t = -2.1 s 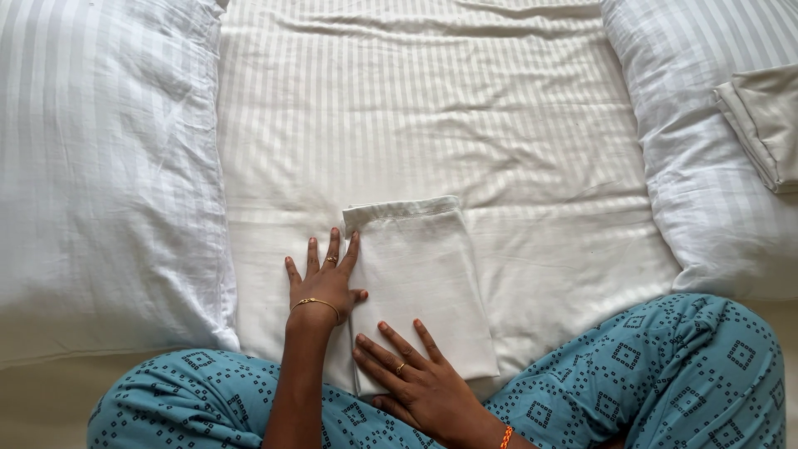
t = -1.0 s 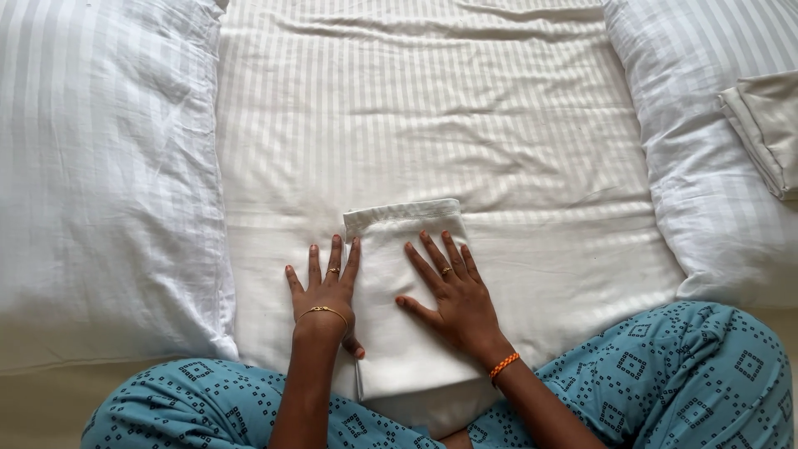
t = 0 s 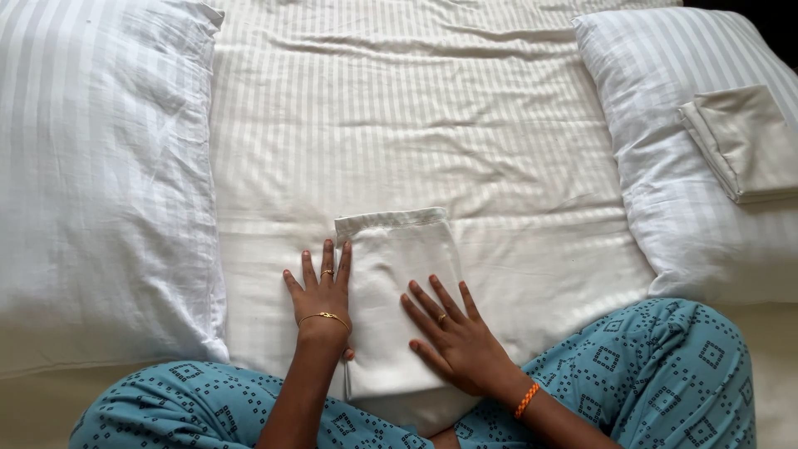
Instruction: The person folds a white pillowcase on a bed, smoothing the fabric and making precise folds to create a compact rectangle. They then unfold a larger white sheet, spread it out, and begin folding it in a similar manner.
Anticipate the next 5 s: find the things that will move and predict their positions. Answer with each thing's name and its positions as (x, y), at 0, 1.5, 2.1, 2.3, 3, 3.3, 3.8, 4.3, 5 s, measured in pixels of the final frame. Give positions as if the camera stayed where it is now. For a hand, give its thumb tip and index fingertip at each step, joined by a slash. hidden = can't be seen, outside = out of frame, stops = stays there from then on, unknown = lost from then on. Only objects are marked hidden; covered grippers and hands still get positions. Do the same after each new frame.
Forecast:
folded white pillowcase: (401, 304) (414, 277) (401, 278) (401, 282) (399, 274) (401, 277) (396, 280) (396, 279) (392, 274)
left hand: (345, 353)/(346, 243) (365, 286)/(348, 305) (361, 262)/(347, 281) (351, 266)/(341, 280) (424, 288)/(415, 246) (416, 282)/(410, 242) (408, 262)/(405, 226) (408, 240)/(402, 206) (408, 204)/(397, 172)
right hand: (412, 344)/(405, 296) (464, 281)/(458, 277) (449, 271)/(460, 299) (449, 270)/(457, 302) (414, 284)/(417, 239) (412, 285)/(423, 241) (407, 310)/(422, 263) (407, 307)/(423, 261) (401, 278)/(418, 234)

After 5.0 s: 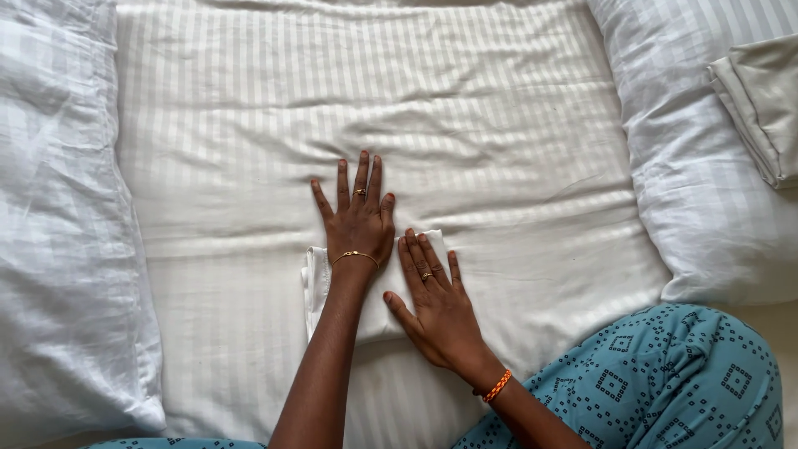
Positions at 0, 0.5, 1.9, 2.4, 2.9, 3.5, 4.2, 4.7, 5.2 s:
folded white pillowcase: (377, 287) (383, 285) (382, 286) (387, 299) (430, 310) (420, 303) (425, 297) stops
left hand: (390, 197)/(375, 158) (386, 191)/(377, 156) (392, 209)/(378, 175) (419, 256)/(367, 261) (420, 267)/(377, 283) (392, 268)/(376, 286) (391, 265)/(376, 284) (394, 265)/(376, 283) (400, 266)/(368, 267)
right hand: (387, 295)/(403, 239) (397, 239)/(399, 200) (400, 328)/(431, 270) (434, 303)/(479, 258) (473, 240)/(487, 233) (411, 289)/(436, 239) (429, 384)/(455, 332) (433, 352)/(452, 332) (426, 294)/(444, 298)

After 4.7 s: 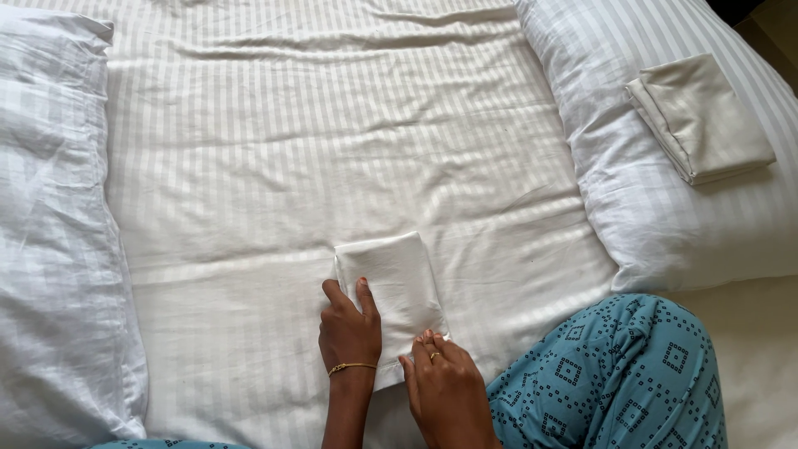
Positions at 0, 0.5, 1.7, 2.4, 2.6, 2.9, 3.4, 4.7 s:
left hand: (362, 281)/(347, 299) (368, 281)/(339, 285) (379, 247)/(374, 240) (327, 304)/(355, 304) (395, 302)/(388, 271) (406, 306)/(388, 265) (401, 287)/(387, 247) (397, 264)/(362, 240)
right hand: (401, 360)/(419, 341) (392, 306)/(409, 308) (399, 327)/(450, 280) (420, 363)/(408, 306) (416, 338)/(413, 290) (412, 319)/(413, 275) (406, 252)/(407, 219) (432, 346)/(465, 305)

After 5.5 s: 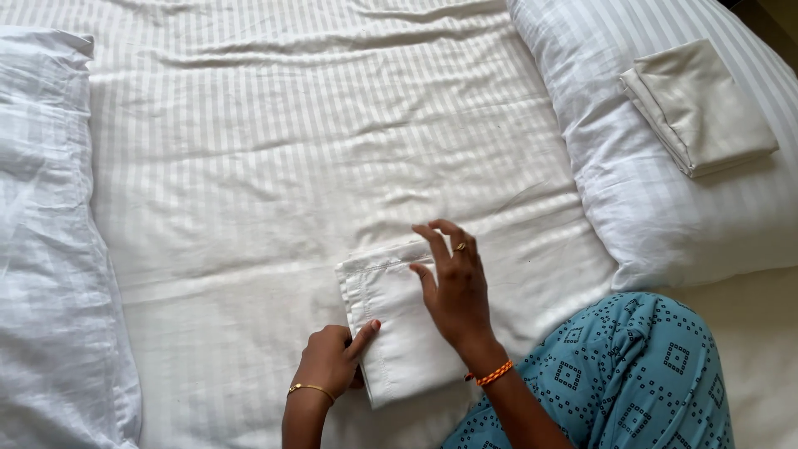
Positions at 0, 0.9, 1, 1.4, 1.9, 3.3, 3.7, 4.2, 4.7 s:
folded white pillowcase: (404, 322) (397, 328) (398, 327) (395, 323) (397, 315) (387, 328) (395, 289) (404, 314) (402, 311)
left hand: (378, 322)/(357, 369) (360, 296)/(348, 354) (362, 297)/(345, 353) (361, 293)/(348, 351) (349, 287)/(349, 343) (344, 280)/(310, 273) (266, 287)/(316, 280) (351, 291)/(341, 308) (352, 287)/(337, 300)
right hand: (412, 265)/(418, 227) (389, 370)/(395, 319) (389, 369)/(396, 318) (380, 352)/(391, 299) (374, 277)/(381, 235) (407, 341)/(434, 302) (415, 333)/(378, 316) (374, 331)/(371, 286) (370, 313)/(391, 259)

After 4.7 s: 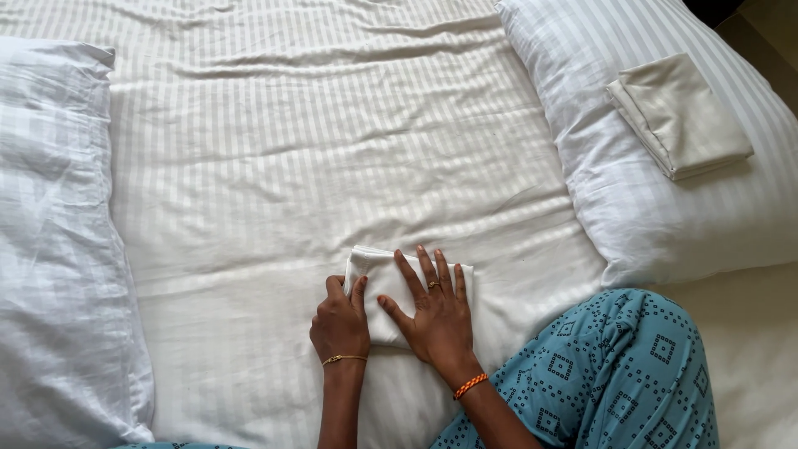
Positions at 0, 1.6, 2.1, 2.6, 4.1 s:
folded white pillowcase: (409, 302) (497, 268) (606, 176) (684, 110) (666, 116)
left hand: (363, 278)/(348, 292) (362, 274)/(354, 296) (365, 277)/(353, 301) (366, 276)/(355, 299) (385, 274)/(380, 297)
right hand: (380, 303)/(399, 252) (533, 237)/(529, 217) unknown

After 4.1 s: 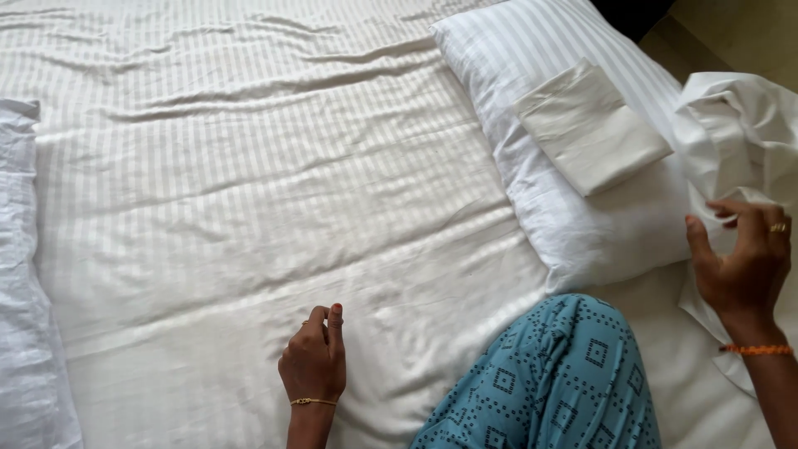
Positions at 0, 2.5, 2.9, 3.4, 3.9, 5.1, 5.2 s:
larger white sheet: (742, 175) (310, 309) (281, 318) (310, 330) hidden (293, 288) (292, 283)
left hand: (337, 306)/(335, 329) (105, 314)/(90, 294) (164, 310)/(153, 282) outside/(170, 402) unknown
right hand: (696, 226)/(715, 227) (301, 421)/(308, 366) (434, 318)/(459, 274) (526, 357)/(539, 317) unknown

